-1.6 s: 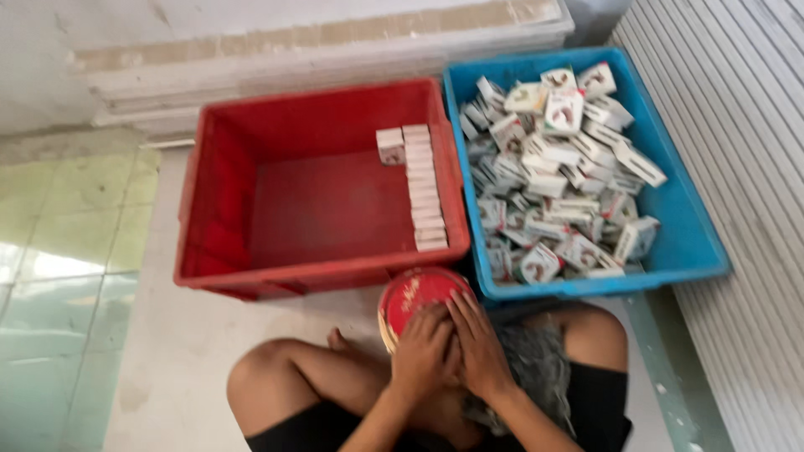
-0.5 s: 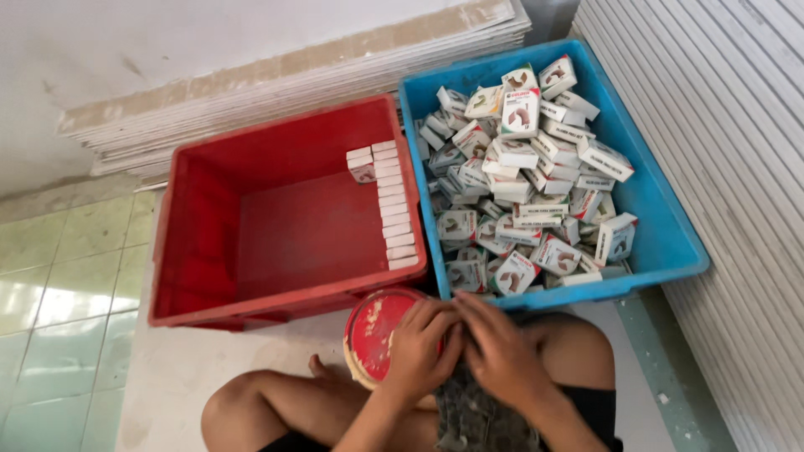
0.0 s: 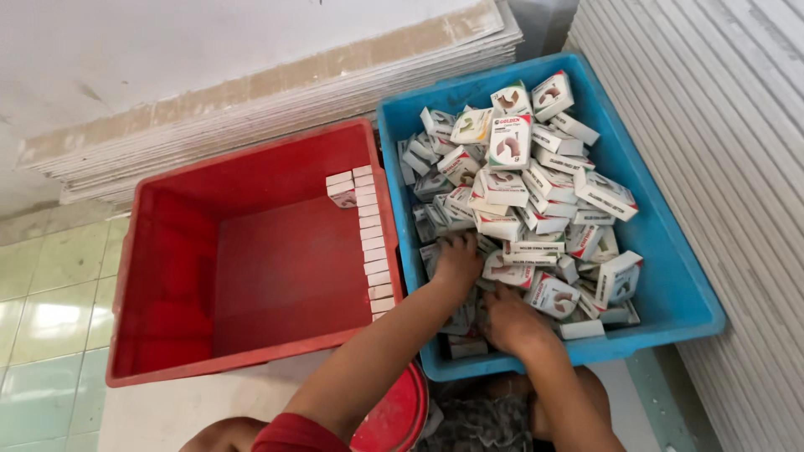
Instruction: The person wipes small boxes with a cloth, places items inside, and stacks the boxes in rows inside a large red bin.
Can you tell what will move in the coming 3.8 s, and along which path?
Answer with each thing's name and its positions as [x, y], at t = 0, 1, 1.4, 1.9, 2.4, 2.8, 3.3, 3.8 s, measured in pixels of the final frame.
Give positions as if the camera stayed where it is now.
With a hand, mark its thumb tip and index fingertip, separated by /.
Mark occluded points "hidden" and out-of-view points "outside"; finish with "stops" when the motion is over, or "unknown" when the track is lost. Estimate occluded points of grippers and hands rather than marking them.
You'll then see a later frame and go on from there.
small white printed box: hidden [373, 392] [370, 399] [372, 402] [370, 407] [371, 405] [362, 405] [374, 398]
grey patterned cloth: [484, 424] [484, 424] [484, 424] [509, 442] [502, 441] [423, 446] [438, 403] [443, 427]
left hand: [467, 268]/[470, 253] [388, 451]/[335, 362] [377, 442]/[348, 372] [389, 439]/[352, 370] [385, 446]/[356, 374] [383, 441]/[354, 375] [375, 443]/[347, 373] [379, 440]/[357, 374]
right hand: [484, 328]/[488, 299] [392, 399]/[400, 335] [415, 390]/[420, 354] [446, 446]/[454, 399] [491, 425]/[497, 381] [419, 440]/[401, 413] [405, 422]/[370, 396] [402, 448]/[367, 420]

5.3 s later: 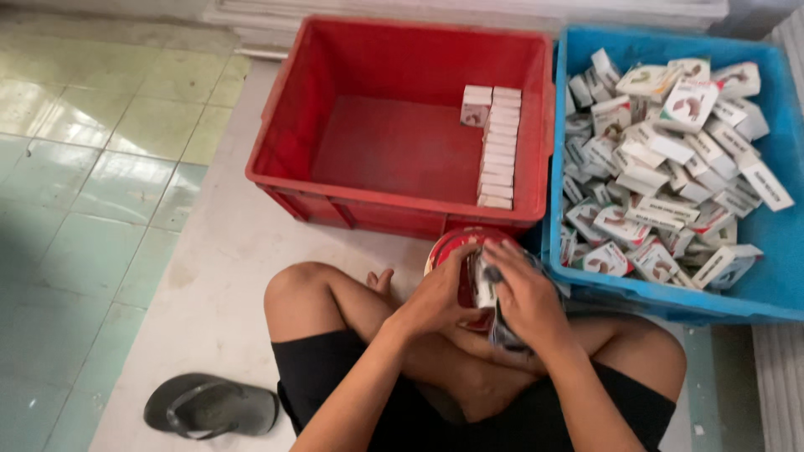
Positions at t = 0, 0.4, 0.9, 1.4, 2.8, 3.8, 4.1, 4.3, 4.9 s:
small white printed box: [484, 281] [480, 279] [476, 279] [476, 278] [485, 285] [504, 274] [481, 280] [485, 280] [474, 295]
grey patterned cloth: [515, 299] [537, 310] [543, 307] [533, 310] [520, 309] [537, 319] [530, 300] [523, 304] [532, 307]
left hand: [484, 316]/[476, 245] [477, 312]/[490, 254] [474, 316]/[467, 246] [472, 315]/[462, 246] [485, 312]/[485, 241] [492, 288]/[488, 255] [470, 296]/[476, 258] [479, 298]/[476, 265] [467, 304]/[479, 272]
right hand: [501, 280]/[483, 251] [545, 288]/[528, 255] [495, 300]/[480, 270] [493, 302]/[474, 275] [499, 279]/[477, 257] [555, 303]/[540, 264] [496, 302]/[480, 263] [510, 300]/[494, 262] [493, 316]/[475, 283]

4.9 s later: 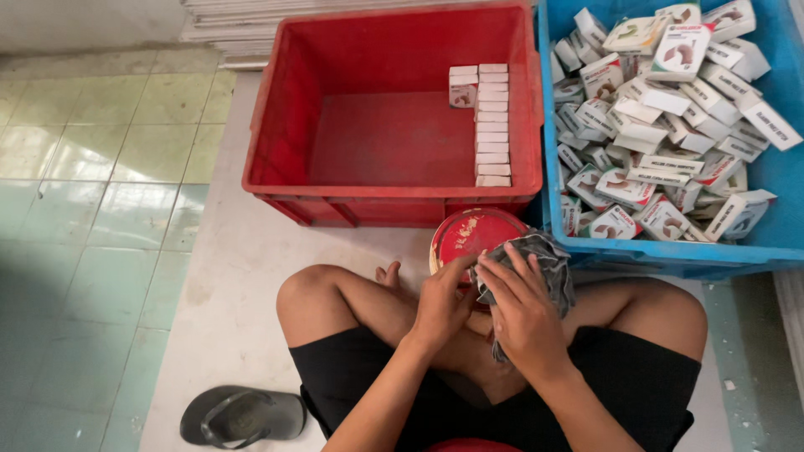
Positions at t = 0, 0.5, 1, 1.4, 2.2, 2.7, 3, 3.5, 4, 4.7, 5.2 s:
small white printed box: [479, 279] [486, 264] [488, 269] [497, 259] [491, 264] [480, 270] [497, 265] [495, 267] [502, 263] [494, 249] [495, 261]
grey patterned cloth: [534, 282] [528, 305] [521, 301] [533, 303] [538, 268] [522, 273] [541, 267] [594, 336] stops
left hand: [473, 288]/[481, 255] [465, 295]/[479, 275] [487, 272]/[470, 238] [473, 268]/[474, 245] [481, 275]/[487, 252] [481, 276]/[482, 251] [482, 282]/[490, 266] [487, 309]/[479, 257] [483, 294]/[485, 249] [485, 279]/[482, 260] [499, 288]/[469, 243]
right hand: [499, 297]/[476, 266] [533, 296]/[511, 262] [527, 284]/[508, 253] [547, 284]/[536, 247] [516, 281]/[500, 247] [505, 295]/[479, 258] [547, 266]/[530, 234] [521, 359]/[522, 312] [502, 273]/[520, 225] [505, 259]/[519, 237] [497, 273]/[502, 241]

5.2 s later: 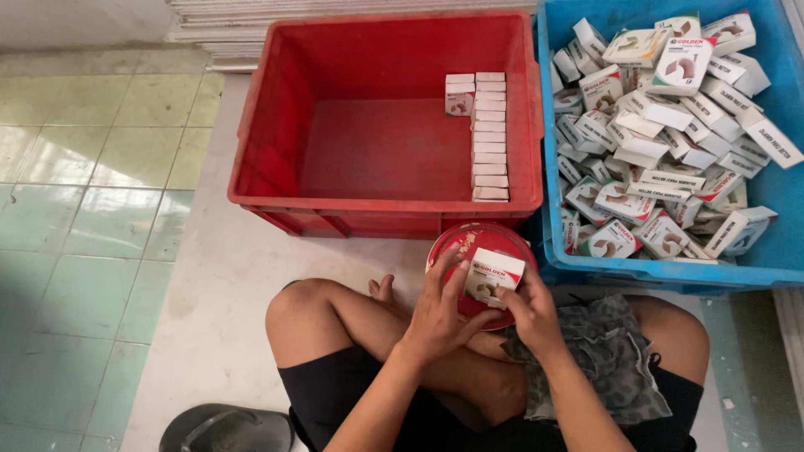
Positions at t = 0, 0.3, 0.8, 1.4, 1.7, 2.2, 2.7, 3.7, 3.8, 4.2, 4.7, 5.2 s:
small white printed box: [494, 277] [495, 280] [501, 281] [500, 290] [498, 295] [498, 300] [501, 292] [503, 283] [494, 285] stops
left hand: [498, 307]/[467, 261] [499, 316]/[476, 259] [493, 305]/[484, 267] [490, 300]/[486, 282] [484, 303]/[481, 288] [485, 316]/[488, 291] [493, 299]/[489, 295] [495, 275]/[505, 274] [507, 294]/[511, 266] [482, 264]/[496, 263] [488, 283]/[492, 272] [468, 279]/[489, 262]
right hand: [495, 289]/[500, 255] [502, 286]/[513, 238] [521, 271]/[512, 242] [501, 300]/[523, 249] [494, 308]/[511, 256] [493, 310]/[509, 258] [487, 309]/[497, 254] [494, 295]/[500, 273] [495, 298]/[497, 273] [496, 297]/[500, 259] [536, 279]/[526, 259] [529, 287]/[513, 281]

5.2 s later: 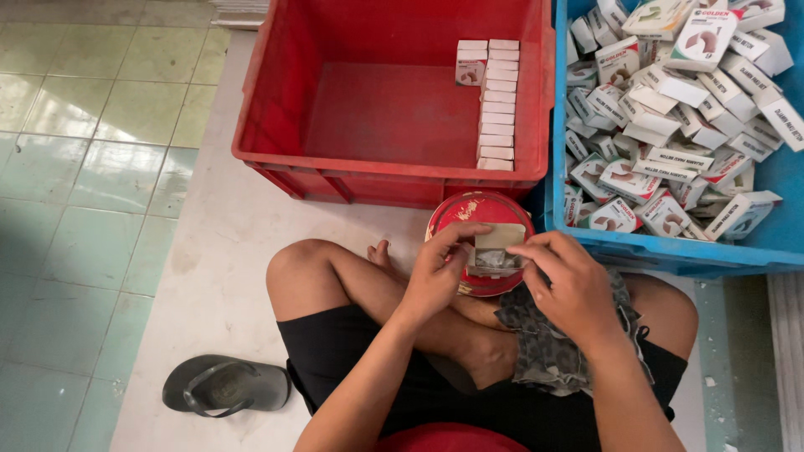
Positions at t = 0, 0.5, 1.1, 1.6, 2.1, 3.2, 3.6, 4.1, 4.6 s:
clear plastic bag of white clips: [494, 260] [498, 260] [499, 259] [499, 256] [506, 250] [514, 231] [499, 247] [510, 261] hidden
left hand: [467, 246]/[489, 230] [498, 271]/[500, 227] [494, 274]/[497, 224] [495, 275]/[500, 224] [498, 272]/[497, 225] [499, 259]/[496, 216] [498, 262]/[495, 214] [492, 254]/[500, 229] [488, 253]/[496, 237]
right hand: [526, 257]/[511, 249] [511, 261]/[517, 260] [513, 259]/[519, 258] [505, 269]/[518, 261] [519, 243]/[525, 244] [534, 214]/[537, 214] [504, 251]/[507, 252] [537, 258]/[531, 252] [526, 257]/[522, 252]

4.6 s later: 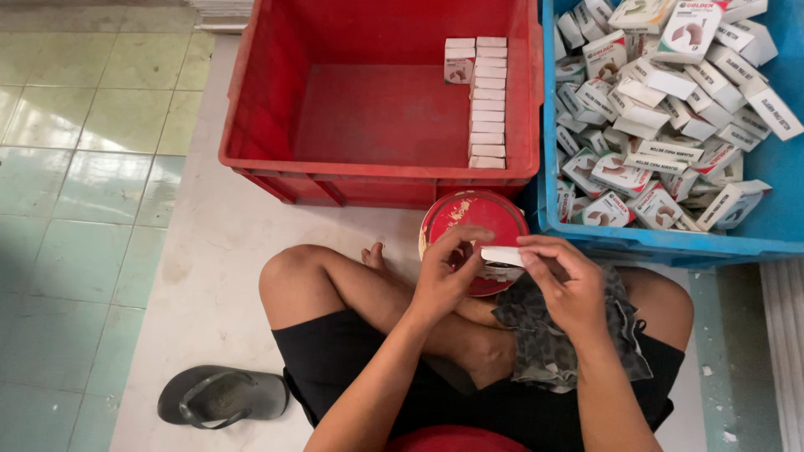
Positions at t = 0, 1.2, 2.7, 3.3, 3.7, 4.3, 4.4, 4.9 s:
small white printed box: [501, 261] [502, 252] [497, 241] [460, 53] [463, 63] [465, 69] [465, 69] [463, 55]
left hand: [485, 251]/[492, 235] [487, 259]/[492, 231] [480, 234]/[482, 201] [450, 65]/[455, 41] [454, 82]/[460, 63] [458, 87]/[461, 67] [455, 96]/[461, 68] [465, 125]/[458, 94]
right hand: [523, 254]/[519, 249] [510, 261]/[523, 233] [513, 239]/[518, 206] [473, 70]/[469, 48] [471, 112]/[469, 70] [469, 123]/[474, 82] [471, 123]/[474, 82] [475, 126]/[473, 77]

